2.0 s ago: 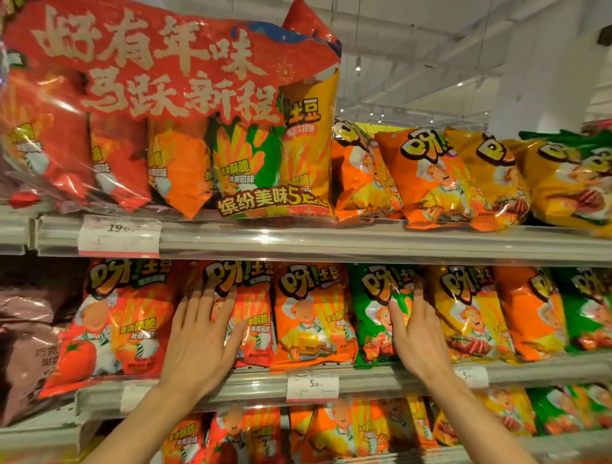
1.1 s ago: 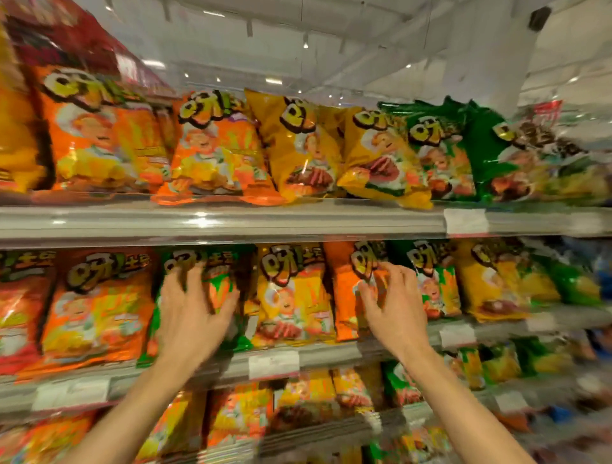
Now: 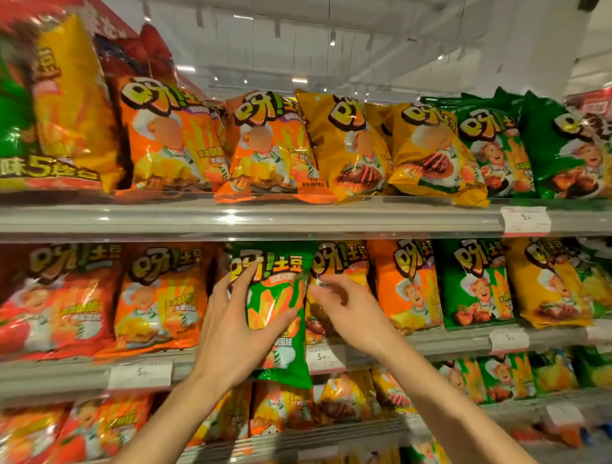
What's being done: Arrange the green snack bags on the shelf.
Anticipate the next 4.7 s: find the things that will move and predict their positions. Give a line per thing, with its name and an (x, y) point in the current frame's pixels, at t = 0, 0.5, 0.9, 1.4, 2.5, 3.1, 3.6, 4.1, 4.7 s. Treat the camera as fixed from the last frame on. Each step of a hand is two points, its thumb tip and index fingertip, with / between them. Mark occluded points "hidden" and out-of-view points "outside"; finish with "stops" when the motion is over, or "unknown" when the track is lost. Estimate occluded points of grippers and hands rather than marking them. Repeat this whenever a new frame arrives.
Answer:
green snack bag: (273, 311) (367, 323) (504, 320) (537, 298) (557, 279) (555, 276) (544, 279) stops
yellow snack bag: (547, 282) (547, 282) (547, 282) (555, 280) outside outside outside (505, 297) (513, 292)
left hand: (293, 311)/(254, 260) (362, 301)/(326, 259) (532, 299)/(473, 261) (552, 282)/(505, 248) (565, 266)/(518, 239) (563, 271)/(517, 247) (537, 293)/(527, 273) (395, 298)/(372, 280) (423, 277)/(391, 262)
right hand: (313, 284)/(316, 278) (386, 283)/(382, 285) (538, 286)/(519, 293) (583, 272)/(590, 269) outside outside outside (518, 297)/(516, 281) (519, 289)/(529, 278)

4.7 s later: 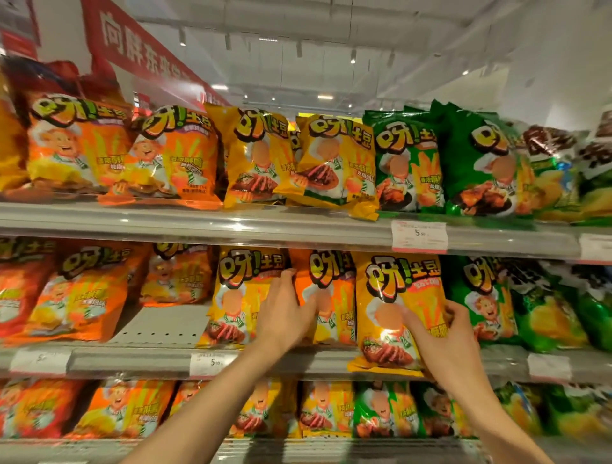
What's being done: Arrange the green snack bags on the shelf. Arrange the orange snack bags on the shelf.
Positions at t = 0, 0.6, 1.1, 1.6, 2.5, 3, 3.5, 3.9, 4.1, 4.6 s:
yellow snack bag: (400, 311) (367, 309) (318, 294) (308, 294) (305, 301) (226, 297) hidden hidden hidden hidden
orange snack bag: (327, 297) (260, 309) (148, 295) (181, 296) (173, 294) (157, 293) stops
left hand: (321, 289)/(298, 273) (238, 289)/(232, 272) (119, 276)/(112, 265) (152, 279)/(142, 263) (160, 294)/(154, 267) outside outside outside outside outside
right hand: (403, 309)/(437, 299) (366, 303)/(404, 292) (314, 292)/(360, 292) (310, 301)/(359, 277) (284, 307)/(308, 281) (106, 319)/(144, 283) outside outside outside outside

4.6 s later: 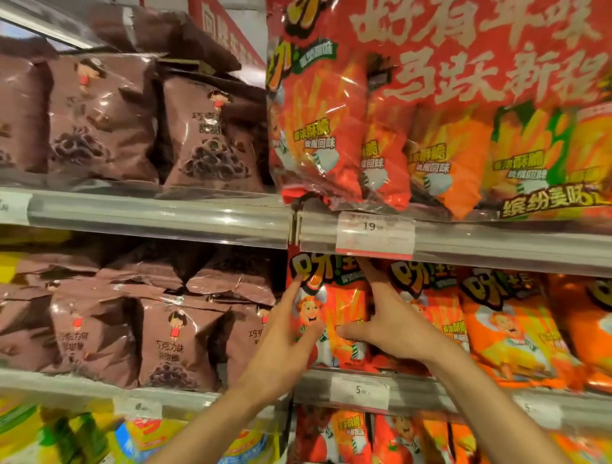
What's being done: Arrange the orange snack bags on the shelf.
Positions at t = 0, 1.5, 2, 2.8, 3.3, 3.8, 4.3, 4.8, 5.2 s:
red snack bag: (428, 311) (428, 311) (428, 311) (424, 318) (423, 316) (420, 321) (424, 320) (418, 319) (412, 318)
left hand: (324, 317)/(302, 270) (312, 332)/(312, 276) (310, 352)/(302, 276) (428, 324)/(404, 279) (423, 302)/(393, 261) (426, 324)/(403, 257) (424, 332)/(407, 259) (350, 305)/(338, 273) (350, 308)/(341, 268)
right hand: (340, 332)/(351, 286) (328, 357)/(346, 272) (327, 358)/(341, 264) (439, 319)/(450, 309) (443, 306)/(453, 295) (449, 339)/(456, 276) (453, 351)/(457, 280) (395, 311)/(410, 298) (385, 305)/(398, 286)

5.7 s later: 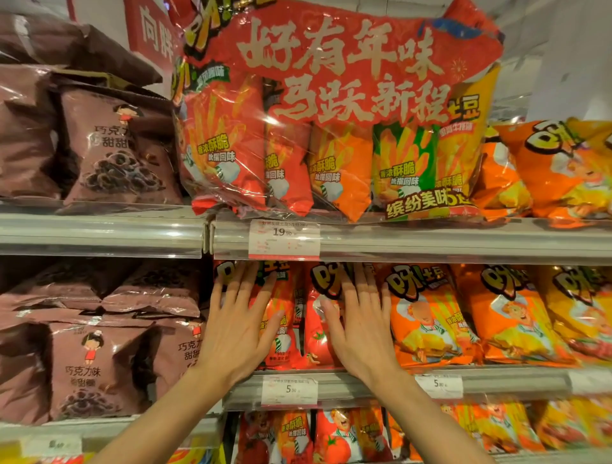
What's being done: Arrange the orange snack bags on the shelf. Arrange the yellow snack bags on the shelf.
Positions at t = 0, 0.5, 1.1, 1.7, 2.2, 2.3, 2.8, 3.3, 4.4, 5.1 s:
orange snack bag: (512, 314) (512, 314) (512, 314) (512, 314) (512, 314) (512, 314) (512, 314) (512, 314) (503, 318) (500, 319)
red snack bag: (258, 316) (239, 317) stops
left hand: (280, 310)/(271, 281) (424, 321)/(410, 286) (432, 313)/(402, 283) (439, 303)/(421, 274) (425, 309)/(419, 304) (433, 307)/(420, 298) (415, 306)/(413, 280) (378, 307)/(363, 281) (528, 313)/(501, 279) (518, 297)/(492, 268)
right hand: (327, 299)/(341, 283) (455, 306)/(458, 286) (464, 308)/(461, 286) (458, 324)/(461, 267) (454, 328)/(441, 283) (451, 328)/(442, 288) (445, 315)/(443, 278) (404, 312)/(408, 303) (543, 303)/(544, 286) (546, 307)/(534, 283)

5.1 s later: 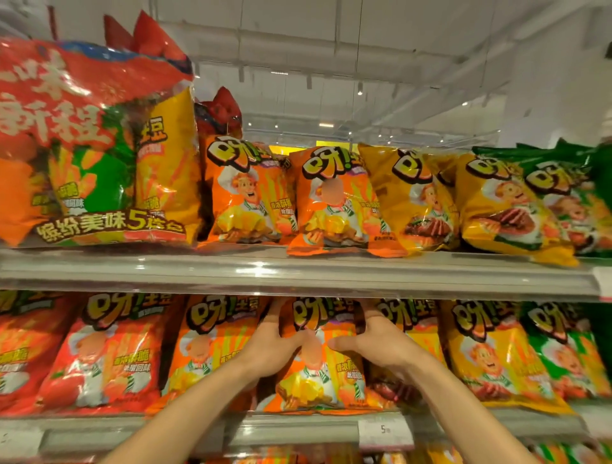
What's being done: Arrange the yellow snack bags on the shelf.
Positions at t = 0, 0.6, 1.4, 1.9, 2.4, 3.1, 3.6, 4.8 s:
orange snack bag: (320, 356) (319, 356) (316, 356) (314, 352) (306, 354) (310, 353) (310, 353) (315, 354)
left hand: (309, 331)/(294, 298) (317, 336)/(292, 294) (310, 335)/(287, 310) (244, 345)/(241, 320) (239, 342)/(241, 319) (277, 347)/(276, 321) (398, 352)/(379, 307) (350, 347)/(338, 327)
right hand: (325, 343)/(348, 316) (326, 344)/(344, 293) (326, 345)/(337, 297) (272, 356)/(295, 331) (266, 357)/(283, 324) (351, 337)/(367, 315) (417, 352)/(431, 306) (393, 341)/(400, 306)

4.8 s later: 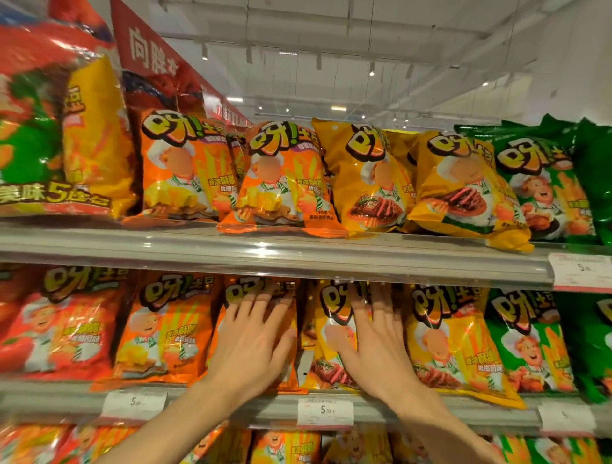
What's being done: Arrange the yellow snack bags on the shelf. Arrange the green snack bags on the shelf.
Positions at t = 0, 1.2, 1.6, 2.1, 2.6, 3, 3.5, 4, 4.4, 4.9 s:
yellow snack bag: (454, 340) (454, 340) (452, 342) (452, 341) (450, 342) (450, 338) (442, 339) (437, 338) (443, 339) (463, 340)
yellow snack bag: (349, 335) (357, 336) (360, 332) (360, 332) (360, 332) (360, 332) (365, 335) (357, 336) (362, 335) (381, 339)
left hand: (290, 328)/(285, 308) (370, 332)/(361, 302) (452, 330)/(428, 287) (459, 328)/(432, 281) (460, 345)/(433, 285) (465, 351)/(426, 283) (404, 332)/(395, 303) (376, 331)/(356, 299) (378, 331)/(362, 301) (511, 343)/(501, 312)
right hand: (334, 323)/(352, 290) (421, 314)/(441, 299) (487, 332)/(496, 297) (474, 339)/(486, 285) (470, 351)/(472, 280) (470, 350)/(476, 282) (450, 337)/(449, 305) (411, 338)/(416, 317) (418, 332)/(421, 303) (539, 323)/(551, 301)

